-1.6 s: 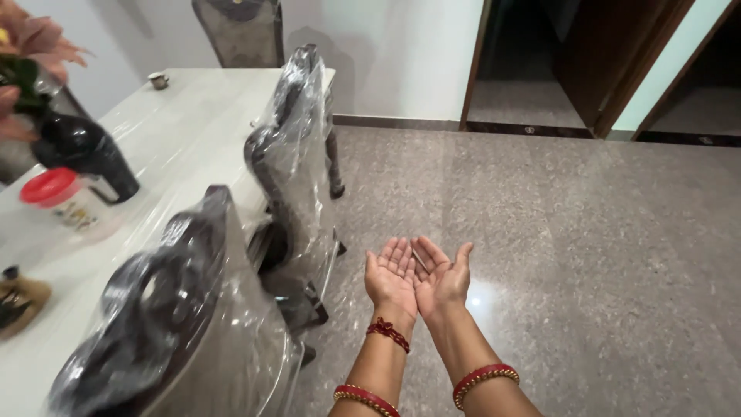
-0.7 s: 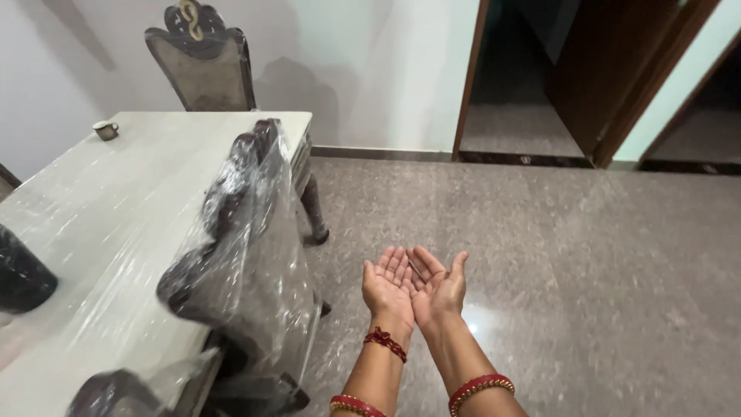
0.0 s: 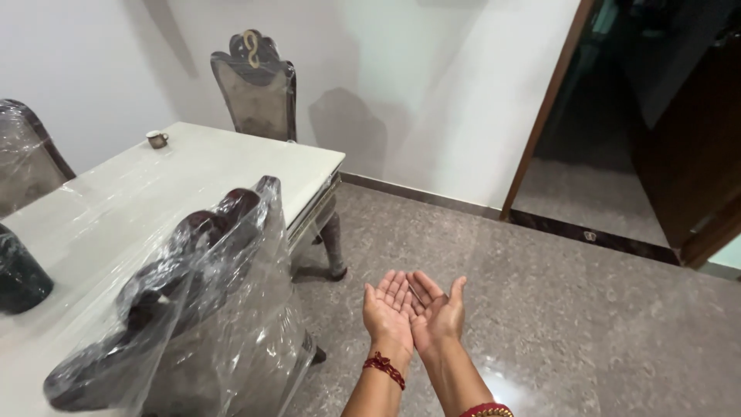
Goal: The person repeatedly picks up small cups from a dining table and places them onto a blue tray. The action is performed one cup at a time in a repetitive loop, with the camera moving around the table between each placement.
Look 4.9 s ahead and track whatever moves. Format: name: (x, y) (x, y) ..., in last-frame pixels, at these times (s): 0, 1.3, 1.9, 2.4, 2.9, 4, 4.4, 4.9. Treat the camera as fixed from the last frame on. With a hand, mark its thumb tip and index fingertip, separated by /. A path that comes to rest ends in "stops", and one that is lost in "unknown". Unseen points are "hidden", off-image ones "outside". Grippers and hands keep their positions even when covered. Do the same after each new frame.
left hand: (364, 286)/(393, 271) (338, 158)/(354, 152) (323, 132)/(333, 125) (293, 129)/(302, 125) (252, 120)/(262, 115) (205, 120)/(211, 117) (195, 120)/(201, 118) (182, 120)/(190, 119)
right hand: (466, 279)/(416, 273) (399, 139)/(368, 150) (370, 105)/(345, 122) (336, 101)/(313, 118) (293, 92)/(273, 109) (239, 91)/(222, 108) (228, 90)/(212, 108) (213, 93)/(200, 110)

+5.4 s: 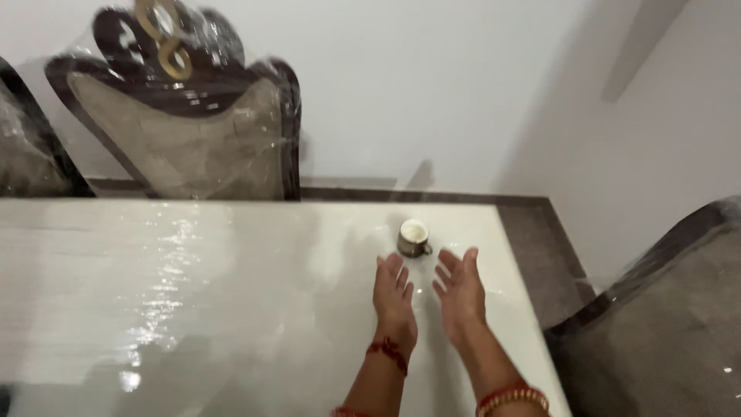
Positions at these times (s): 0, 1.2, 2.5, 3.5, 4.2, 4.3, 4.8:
small brown cup with white interior: (412, 239) (404, 255) (370, 416) outside hidden hidden hidden
left hand: (377, 262)/(394, 256) (388, 251)/(393, 257) outside/(347, 383) outside unknown
right hand: (476, 251)/(445, 252) (425, 242)/(418, 251) (419, 403)/(387, 375) outside unknown

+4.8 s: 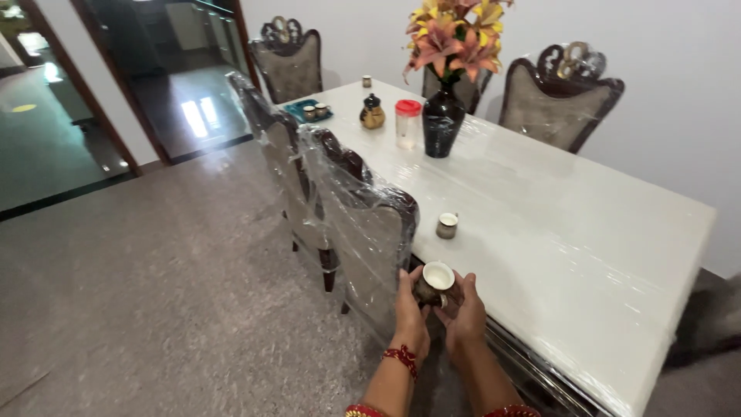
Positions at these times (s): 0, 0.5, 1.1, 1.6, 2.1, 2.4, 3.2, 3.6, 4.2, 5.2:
small brown cup with white interior: (434, 283) (364, 293) (273, 291) (164, 277) (129, 261) (134, 238) (140, 186) (138, 163) (141, 137) (192, 100)
left hand: (401, 273)/(423, 268) (327, 293)/(350, 281) (235, 299)/(261, 283) (125, 283)/(160, 268) (93, 269)/(127, 255) (97, 245)/(128, 234) (111, 192)/(135, 186) (111, 166)/(135, 163) (119, 138)/(139, 137) (175, 99)/(191, 100)
right hand: (474, 277)/(448, 271) (398, 277)/(376, 278) (306, 273)/(289, 275) (200, 259)/(190, 262) (160, 243)/(153, 249) (164, 221)/(156, 228) (165, 175)/(157, 181) (162, 155)/(156, 161) (162, 132)/(157, 138) (208, 99)/(203, 103)

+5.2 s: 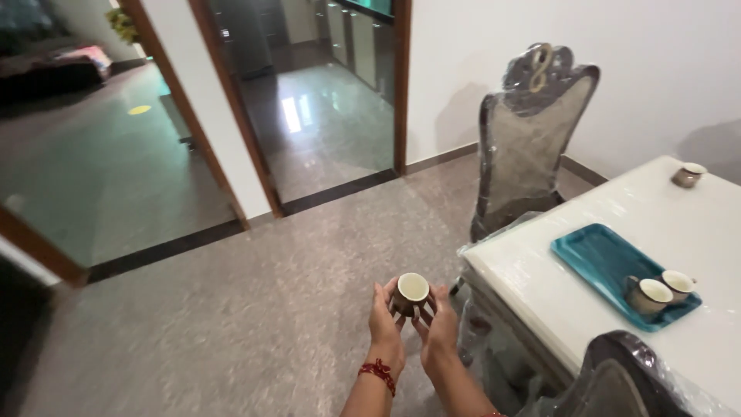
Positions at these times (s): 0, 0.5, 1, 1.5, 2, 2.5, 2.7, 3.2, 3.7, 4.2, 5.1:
small brown cup with white interior: (411, 293) (456, 235) (506, 222) (586, 235) (628, 266) (642, 288) (647, 290) (654, 287) (660, 283) stops
left hand: (373, 286)/(399, 278) (427, 222)/(449, 224) (482, 201)/(503, 210) (567, 210)/(587, 225) (616, 241)/(627, 260) (634, 264)/(642, 285) (643, 264)/(654, 288) (647, 260)/(647, 283) (615, 242)/(626, 269) (602, 254)/(619, 284) (560, 334)/(584, 382)
right hand: (445, 289)/(424, 285) (489, 239)/(469, 232) (535, 231)/(521, 227) (616, 251)/(600, 243) (654, 278)/(640, 279) (666, 298)/(649, 307) (670, 299)/(652, 308) (676, 297)/(663, 310) (649, 289)/(637, 301) (635, 303)/(623, 298) outside/(586, 405)

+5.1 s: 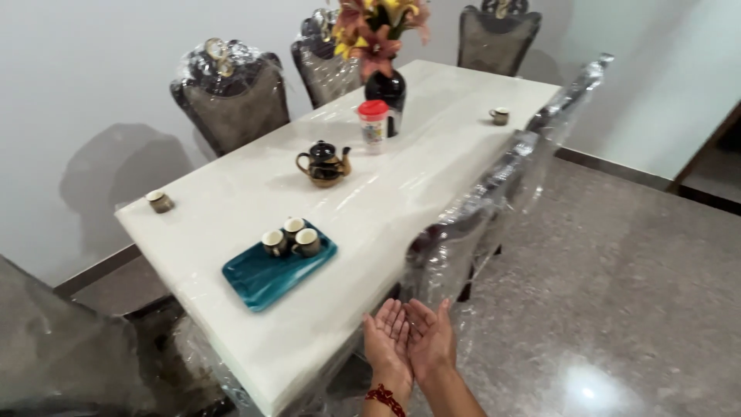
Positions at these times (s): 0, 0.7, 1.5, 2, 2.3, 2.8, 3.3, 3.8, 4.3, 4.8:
left hand: (363, 314)/(393, 300) (483, 284)/(510, 275) (505, 204)/(527, 201) (526, 169)/(542, 162) (546, 160)/(558, 154) (555, 145)/(563, 140) (568, 121)/(575, 117) (579, 88)/(583, 84) (580, 75)/(579, 74) (539, 71)/(537, 69)
right hand: (450, 302)/(410, 301) (581, 292)/(529, 284) (586, 203)/(544, 204) (599, 155)/(559, 163) (616, 145)/(574, 154) (619, 127)/(578, 139) (625, 102)/(588, 116) (629, 70)/(594, 86) (619, 58)/(588, 74) (571, 52)/(546, 68)

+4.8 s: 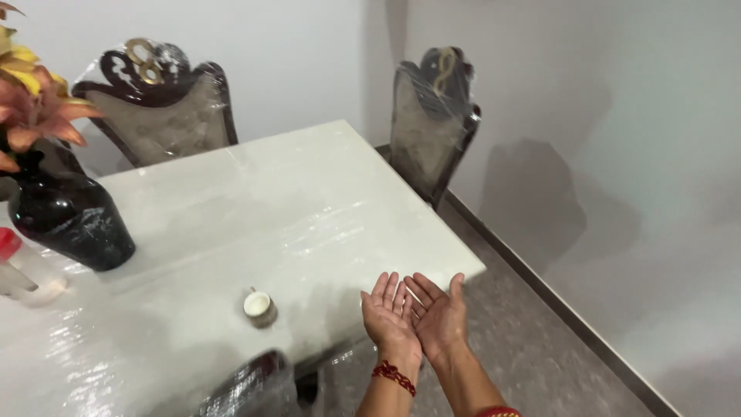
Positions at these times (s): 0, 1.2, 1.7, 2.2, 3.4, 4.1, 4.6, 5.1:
small brown cup with white interior: (259, 308) (259, 308) (259, 308) (222, 320) (233, 303) (272, 301) (314, 333) (347, 372)
left hand: (361, 294)/(387, 274) (220, 270)/(227, 251) (186, 340)/(185, 321) (189, 353)/(204, 339) (207, 331)/(216, 315) (242, 332)/(250, 310) (276, 370)/(285, 336) outside/(311, 369)
right hand: (465, 276)/(414, 277) (274, 206)/(247, 237) (234, 241)/(217, 279) (232, 273)/(227, 306) (240, 267)/(225, 295) (286, 261)/(263, 289) (332, 286)/(303, 314) (358, 317)/(326, 351)

